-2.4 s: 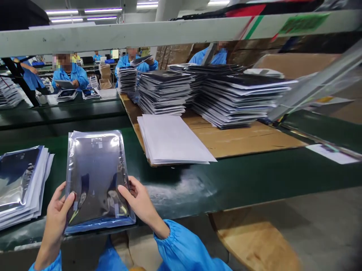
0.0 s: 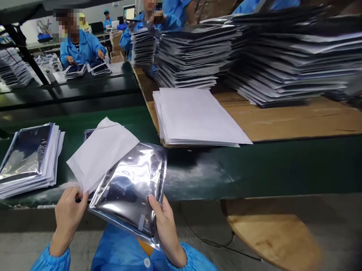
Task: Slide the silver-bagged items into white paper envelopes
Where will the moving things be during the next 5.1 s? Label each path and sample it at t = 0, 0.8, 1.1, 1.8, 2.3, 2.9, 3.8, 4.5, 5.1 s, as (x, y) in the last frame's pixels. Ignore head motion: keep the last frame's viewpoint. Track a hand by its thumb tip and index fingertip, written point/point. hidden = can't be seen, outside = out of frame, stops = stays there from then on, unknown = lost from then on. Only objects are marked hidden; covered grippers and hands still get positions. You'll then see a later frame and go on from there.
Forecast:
silver anti-static bagged item: (130, 192) (126, 188) (124, 188) (149, 243) (153, 253) hidden hidden hidden hidden
white paper envelope: (102, 154) (94, 162) (100, 164) (142, 195) (145, 211) (153, 237) hidden (201, 115) (201, 115)
left hand: (85, 191)/(80, 199) (90, 205)/(92, 206) (72, 202)/(75, 195) (120, 211)/(114, 203) (121, 221)/(119, 223) (133, 257)/(124, 241) (146, 185)/(144, 163) (88, 165)/(83, 170) (89, 163)/(81, 159)
right hand: (150, 196)/(148, 189) (142, 188)/(140, 182) (131, 203)/(135, 190) (211, 220)/(199, 210) (198, 234)/(193, 230) outside/(191, 256) unknown

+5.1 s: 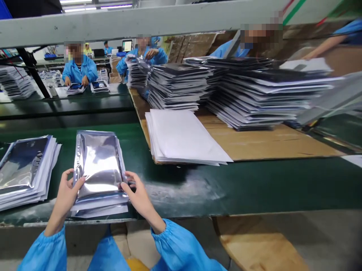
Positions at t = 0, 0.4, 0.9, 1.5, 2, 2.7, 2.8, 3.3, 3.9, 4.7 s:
silver anti-static bagged item: (99, 165) (107, 178) (149, 213) (134, 234) (126, 186) (126, 188) (127, 189) (132, 190) (132, 204) outside
white paper envelope: hidden hidden (91, 176) (92, 170) (92, 174) (94, 176) (95, 177) (96, 177) (93, 182) (145, 219)
left hand: (86, 176)/(77, 172) (80, 181)/(85, 180) (76, 169)/(74, 167) (99, 195)/(96, 179) (91, 215)/(88, 223) (89, 218)/(92, 221) (92, 220)/(94, 221) (95, 222)/(96, 225) (81, 215)/(82, 204) (108, 235)/(110, 240)
right hand: (122, 182)/(124, 173) (121, 190)/(119, 182) (166, 237)/(160, 220) (158, 249)/(148, 229) (146, 201)/(146, 201) (140, 198)/(139, 198) (138, 199)/(138, 198) (138, 203)/(137, 201) (131, 223)/(133, 213) (197, 249)/(191, 244)

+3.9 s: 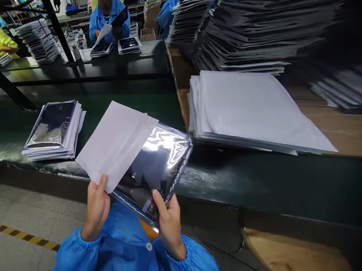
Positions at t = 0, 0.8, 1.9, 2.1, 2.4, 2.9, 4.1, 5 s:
silver anti-static bagged item: (152, 173) (158, 235) (172, 238) (217, 251) (227, 252) (182, 244) hidden hidden
white paper envelope: (116, 145) (163, 188) (180, 199) (185, 189) (194, 185) (178, 198) (173, 229) (172, 217)
left hand: (105, 173)/(105, 165) (127, 194)/(127, 198) (140, 207)/(133, 210) unknown
right hand: (153, 189)/(155, 181) (221, 225)/(212, 220) (223, 230)/(218, 227) (248, 235)/(229, 227) (267, 232)/(232, 215) (243, 238)/(238, 232) (221, 264)/(212, 259) outside/(212, 252)

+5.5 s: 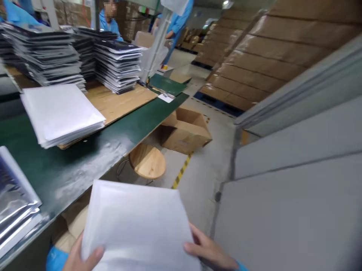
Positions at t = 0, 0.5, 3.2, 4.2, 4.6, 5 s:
white paper envelope: (139, 230) (77, 108) (61, 128) stops
silver anti-static bagged item: (14, 192) (14, 192) hidden (70, 241) (53, 235) (43, 221)
right hand: (179, 244)/(166, 224) (76, 138)/(86, 130) unknown

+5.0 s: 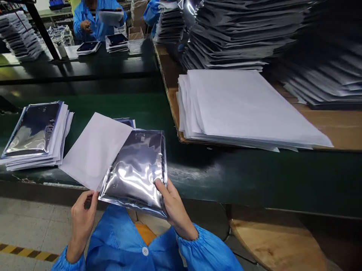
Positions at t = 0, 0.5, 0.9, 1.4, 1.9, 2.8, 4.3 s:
silver anti-static bagged item: (136, 171) (136, 170) (135, 168) (135, 169) (134, 176) (147, 243) (158, 248)
white paper envelope: (96, 151) (99, 151) (101, 146) (101, 147) (97, 157) (146, 194) (160, 217)
left hand: (97, 194)/(97, 194) (96, 195)/(98, 194) (90, 189)/(88, 186) (96, 187)/(99, 189) (83, 179)/(86, 173) (123, 202)/(121, 197) (133, 197)/(132, 201)
right hand: (156, 179)/(152, 173) (152, 178)/(149, 171) (149, 177)/(148, 168) (149, 178)/(148, 170) (136, 212)/(136, 197) (202, 223)/(202, 213) (195, 214)/(189, 211)

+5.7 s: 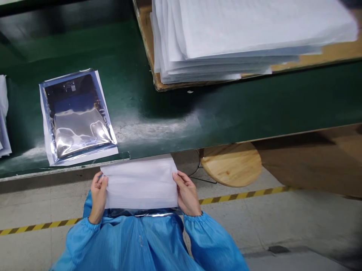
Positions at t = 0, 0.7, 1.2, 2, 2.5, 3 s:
white paper envelope: (140, 183) (142, 181) (146, 186) (141, 193) (143, 185) (142, 186)
left hand: (108, 177)/(105, 171) (108, 165)/(106, 174) (108, 173)/(112, 180) (109, 187)/(110, 195) (123, 199)/(114, 184) unknown
right hand: (173, 173)/(174, 171) (174, 174)/(173, 167) (183, 176)/(177, 175) (181, 188)/(176, 186) (175, 215)/(171, 192) (181, 176)/(172, 172)

